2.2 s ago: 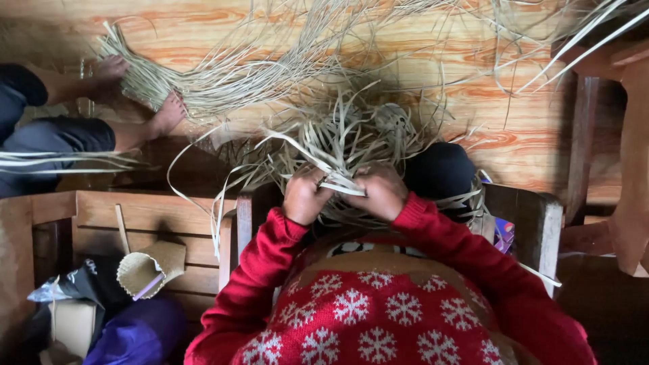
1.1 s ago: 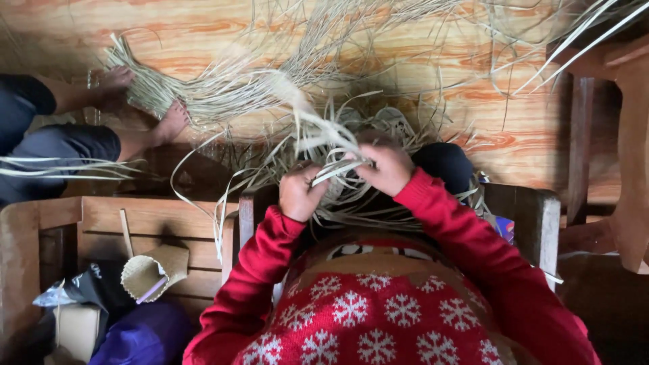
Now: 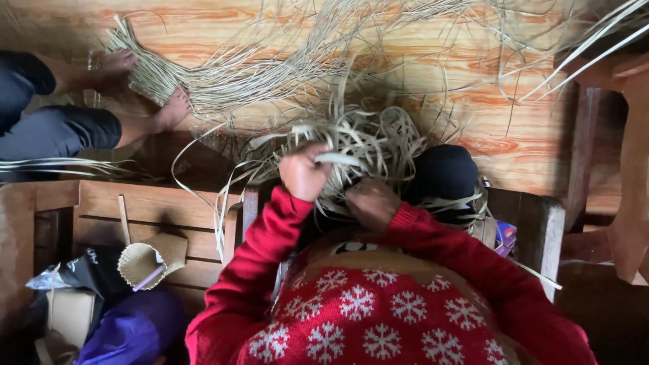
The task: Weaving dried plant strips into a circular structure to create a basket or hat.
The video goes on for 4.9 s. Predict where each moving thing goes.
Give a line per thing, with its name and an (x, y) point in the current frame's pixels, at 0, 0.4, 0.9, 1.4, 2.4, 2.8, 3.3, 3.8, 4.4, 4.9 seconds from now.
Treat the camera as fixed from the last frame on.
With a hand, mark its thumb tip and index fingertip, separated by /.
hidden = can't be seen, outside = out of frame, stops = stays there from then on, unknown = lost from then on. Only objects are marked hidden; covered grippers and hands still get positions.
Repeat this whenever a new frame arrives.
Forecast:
partly woven straw basket: (347, 170) (354, 178) (349, 185) (346, 180) (332, 180) stops
long dried plant strip: hidden hidden hidden (168, 198) (333, 132) (356, 160) (335, 166) (337, 175) (336, 176) (332, 176)
left hand: (330, 156)/(330, 150) (120, 64)/(116, 62) (171, 202)/(165, 200) (185, 202)/(179, 202) (176, 164)/(174, 175) (350, 169)/(347, 171) (206, 128)/(212, 131) (218, 147)/(211, 140) (203, 145)/(202, 141) (323, 177)/(323, 172)
right hand: (346, 204)/(353, 205) (384, 220)/(385, 218) (403, 184)/(399, 175) (393, 185)/(391, 172) (486, 104)/(483, 104) (393, 146)/(373, 134) (353, 173)/(358, 177) (355, 181)/(354, 184) (351, 176)/(349, 177) (346, 175)/(343, 174)

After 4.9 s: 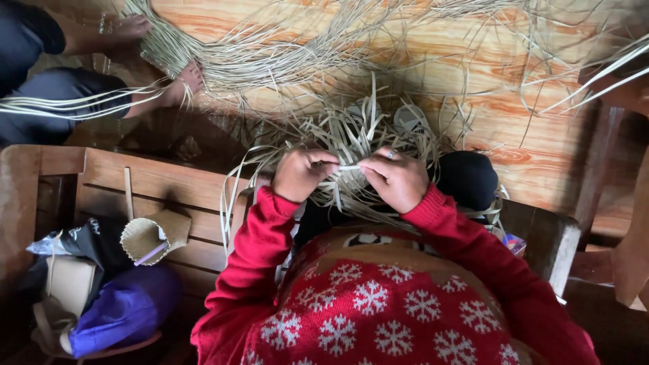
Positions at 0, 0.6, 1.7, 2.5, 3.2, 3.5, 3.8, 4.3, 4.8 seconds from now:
left hand: (339, 168)/(339, 162) (352, 167)/(351, 161) (343, 165)/(346, 157) (342, 169)/(346, 167) (355, 173)/(356, 169) (348, 173)/(351, 172) (350, 172)/(353, 168) (351, 176)/(351, 175) (357, 167)/(358, 162)
right hand: (365, 168)/(362, 166) (366, 160)/(362, 160) (352, 187)/(355, 181) (356, 189)/(357, 188) (352, 167)/(360, 157) (354, 200)/(355, 194) (369, 181)/(377, 171) (376, 176)/(373, 166) (363, 155)/(369, 156)

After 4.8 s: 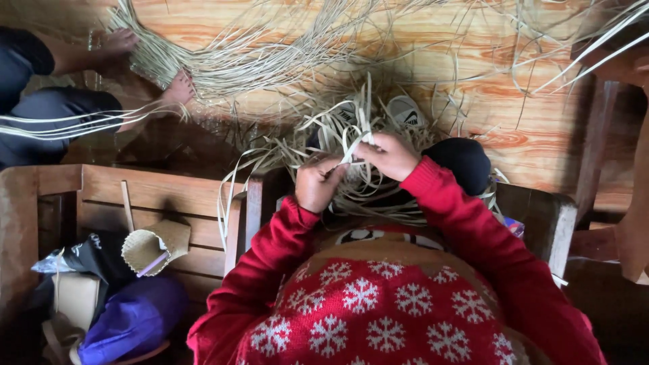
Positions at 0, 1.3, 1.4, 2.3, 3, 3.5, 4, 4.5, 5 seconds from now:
partly woven straw basket: (351, 174) (349, 173) (351, 173) (346, 170) (340, 175) (339, 179) (347, 175) (335, 177) (342, 172)
long dried plant strip: hidden hidden hidden hidden hidden hidden (228, 195) (209, 159) (325, 161)
left hand: (348, 164)/(349, 159) (343, 175)/(342, 172) (341, 173)/(347, 167) (345, 173)/(342, 167) (302, 103)/(303, 102) (190, 178)/(189, 169) (223, 214)/(217, 212) (155, 192)/(153, 182) (307, 169)/(305, 168)
right hand: (353, 152)/(359, 152) (364, 174)/(367, 159) (364, 167)/(370, 148) (385, 157)/(408, 107) (363, 212)/(367, 211) (348, 208)/(365, 204) (373, 207)/(380, 199) (360, 184)/(353, 167) (340, 155)/(334, 154)

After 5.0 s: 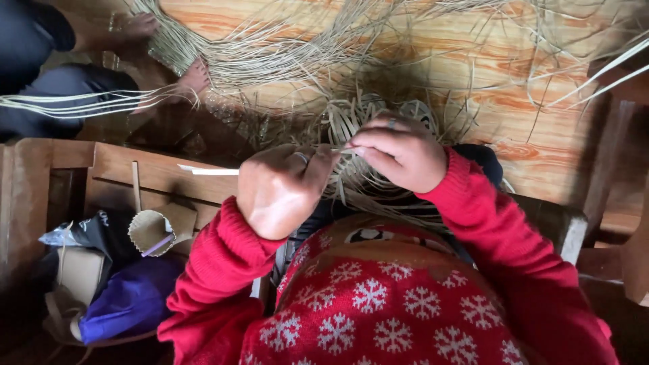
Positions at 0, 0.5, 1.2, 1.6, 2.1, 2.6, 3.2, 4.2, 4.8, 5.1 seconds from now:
long dried plant strip: (343, 151) (335, 135) (353, 148) (354, 143) (355, 149) (355, 157) (356, 159) (359, 150) (355, 141) (352, 152)
left hand: (325, 156)/(323, 156) (330, 149)/(318, 170) (337, 155)/(341, 157) (263, 126)/(262, 126) (210, 128)/(210, 123) (212, 125)/(213, 123) (347, 155)/(348, 155) (359, 154)/(360, 147) (342, 146)/(342, 140) (339, 156)/(341, 152)
right hand: (357, 147)/(351, 145) (361, 166)/(352, 119) (370, 169)/(355, 140) (402, 151)/(400, 154) (398, 157)/(399, 162) (381, 160)/(379, 161) (370, 161)/(367, 156) (371, 151)/(364, 145) (354, 185)/(352, 182) (354, 167)/(353, 164)

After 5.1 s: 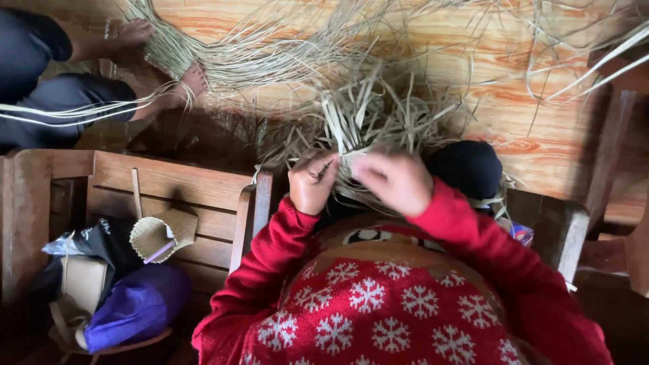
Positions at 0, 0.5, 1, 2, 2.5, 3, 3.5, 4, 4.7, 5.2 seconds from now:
left hand: (337, 156)/(339, 153) (334, 156)/(336, 150) (337, 156)/(341, 153) (342, 163)/(336, 167) (335, 160)/(339, 156) (336, 159)/(338, 159) (341, 158)/(343, 158) (333, 147)/(327, 145) (185, 102)/(167, 95) (247, 222)/(227, 206)
right hand: (351, 168)/(350, 164) (343, 185)/(345, 183) (353, 170)/(357, 172) (356, 176)/(357, 163) (348, 185)/(355, 180) (347, 174)/(350, 168) (400, 94)/(478, 17) (403, 137)/(463, 90) (366, 193)/(368, 188) (356, 178)/(357, 160)

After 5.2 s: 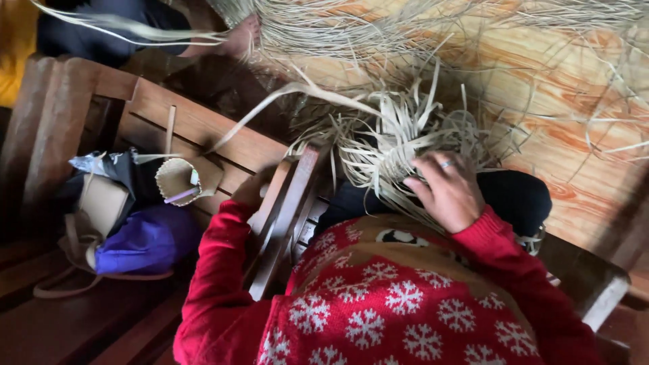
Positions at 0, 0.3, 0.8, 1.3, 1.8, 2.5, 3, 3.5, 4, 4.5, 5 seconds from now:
long dried plant strip: hidden hidden hidden (239, 157) (395, 154) (394, 120) (394, 138) (394, 148) (404, 141) (407, 144) (415, 139)
left hand: (274, 192)/(259, 170) (283, 194)/(271, 178) (275, 186)/(266, 180) (220, 177)/(216, 177) (306, 146)/(327, 156) (338, 108)/(347, 102) (326, 113)/(332, 108) (263, 94)/(260, 90) (262, 93)/(262, 92) (276, 101)/(265, 84) (401, 140)/(407, 136)
right hand: (407, 181)/(413, 163) (417, 175)/(420, 160) (434, 172)/(436, 169) (432, 176)/(432, 173) (454, 171)/(450, 168) (438, 150)/(434, 147) (428, 149)/(423, 147) (417, 154)/(416, 153) (428, 149)/(429, 143) (425, 147)/(427, 142) (431, 146)/(428, 140)

